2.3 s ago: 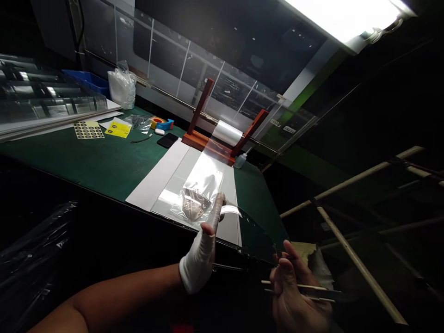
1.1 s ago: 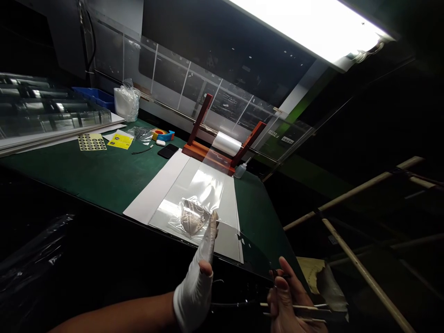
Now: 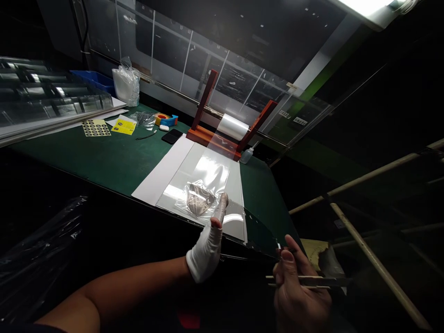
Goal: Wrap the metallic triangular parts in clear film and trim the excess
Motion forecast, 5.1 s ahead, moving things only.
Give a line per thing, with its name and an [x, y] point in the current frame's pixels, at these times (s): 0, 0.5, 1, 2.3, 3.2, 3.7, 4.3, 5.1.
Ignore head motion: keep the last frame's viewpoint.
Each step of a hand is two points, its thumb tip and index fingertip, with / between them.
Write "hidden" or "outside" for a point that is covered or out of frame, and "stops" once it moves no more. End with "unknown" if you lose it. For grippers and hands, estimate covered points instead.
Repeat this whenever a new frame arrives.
tinted triangular part: [250, 237] [251, 236] [253, 235] [276, 268] [255, 241] [259, 265] [263, 268] [265, 277]
slim craft knife: [307, 281] [307, 276] [315, 283] [342, 305] outside [339, 315] [295, 273] [302, 280]
left hand: [215, 215]/[231, 196] [221, 206]/[234, 194] [223, 214]/[231, 197] [270, 313]/[287, 245] [271, 267]/[261, 218] [277, 298]/[268, 240] [278, 307]/[270, 249] [276, 306]/[280, 255]
right hand: [282, 247]/[286, 238] [281, 246]/[283, 236] [291, 251]/[288, 242] [308, 283]/[310, 281] [343, 317]/[358, 322] unknown

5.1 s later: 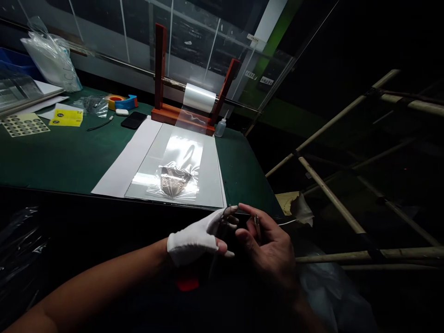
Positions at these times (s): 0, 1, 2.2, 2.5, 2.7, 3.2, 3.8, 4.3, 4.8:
tinted triangular part: [226, 233] [224, 230] [220, 229] [219, 224] [219, 222] [219, 226] [221, 222] [227, 229] [231, 235]
slim craft knife: [257, 226] [241, 226] [237, 223] [237, 225] [239, 221] [238, 222] [252, 221] [260, 256] [250, 235]
left hand: [231, 253]/[242, 211] [245, 264]/[234, 213] [238, 256]/[230, 213] [238, 251]/[230, 209] [237, 250]/[232, 209] [237, 253]/[232, 212] [230, 244]/[230, 206] [231, 249]/[237, 211] [245, 262]/[240, 220]
right hand: [235, 229]/[240, 206] [216, 286]/[239, 212] [217, 262]/[241, 241] [215, 262]/[241, 239] [217, 261]/[241, 232] [218, 266]/[242, 238] [231, 260]/[242, 224] [237, 260]/[243, 228] [230, 270]/[247, 221]

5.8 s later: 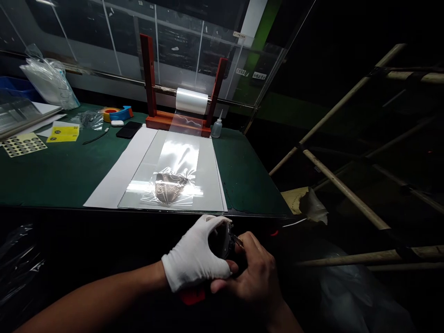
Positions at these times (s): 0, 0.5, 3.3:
tinted triangular part: [222, 241] [223, 237] [192, 202]
slim craft knife: [239, 243] [268, 259] [271, 262]
red air blow gun: [275, 233] [275, 233] [298, 258]
left hand: [232, 267]/[232, 225] [230, 257]/[235, 215] [206, 193]/[241, 169]
right hand: [212, 284]/[239, 259] [241, 254]/[241, 242] [279, 241]/[270, 243]

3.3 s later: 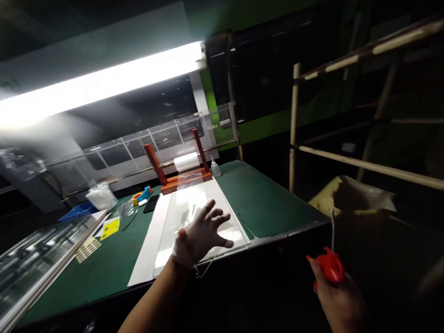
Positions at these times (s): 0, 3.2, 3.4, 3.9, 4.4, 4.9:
tinted triangular part: [203, 246] [189, 210] stops
slim craft knife: [321, 289] [223, 184] [227, 193] [184, 221] [181, 223] [224, 212]
left hand: [179, 230]/[211, 202] [166, 264]/[170, 268] [164, 235]/[166, 232] [174, 232]/[176, 224] stops
right hand: [309, 255]/[311, 264] [215, 178]/[220, 182] [217, 186]/[226, 189] [188, 220]/[190, 222] [185, 222]/[187, 224] [224, 211]/[229, 214]

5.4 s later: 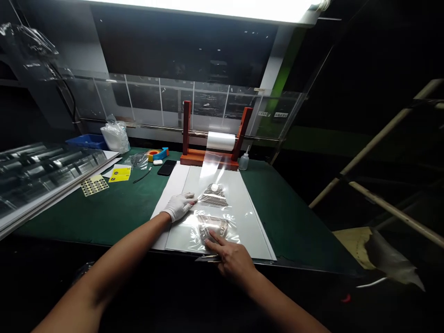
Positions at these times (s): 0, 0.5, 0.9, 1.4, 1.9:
tinted triangular part: [212, 230] [217, 242] [212, 249] [207, 268] [214, 273]
slim craft knife: [210, 259] [251, 286] [245, 292] [242, 285] [252, 290]
left hand: [194, 202]/[197, 201] [196, 257]/[194, 263] [210, 267]/[201, 265] [207, 295]/[200, 289] [192, 291]/[184, 285]
right hand: [221, 265]/[203, 241] [239, 276]/[233, 273] [236, 282]/[231, 272] [229, 278]/[224, 274] [237, 284]/[229, 289]

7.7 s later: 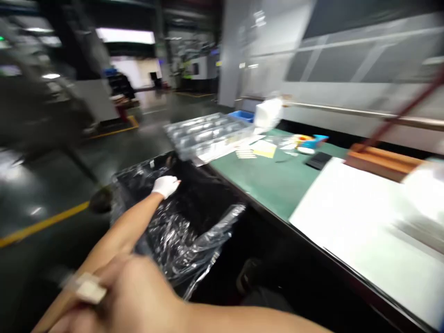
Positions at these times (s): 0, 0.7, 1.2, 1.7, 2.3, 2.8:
tinted triangular part: [425, 227] [425, 227] [425, 227] [425, 227] outside outside
clear film strip on roll: [427, 194] [427, 194] [427, 194] [421, 197] [438, 208] outside

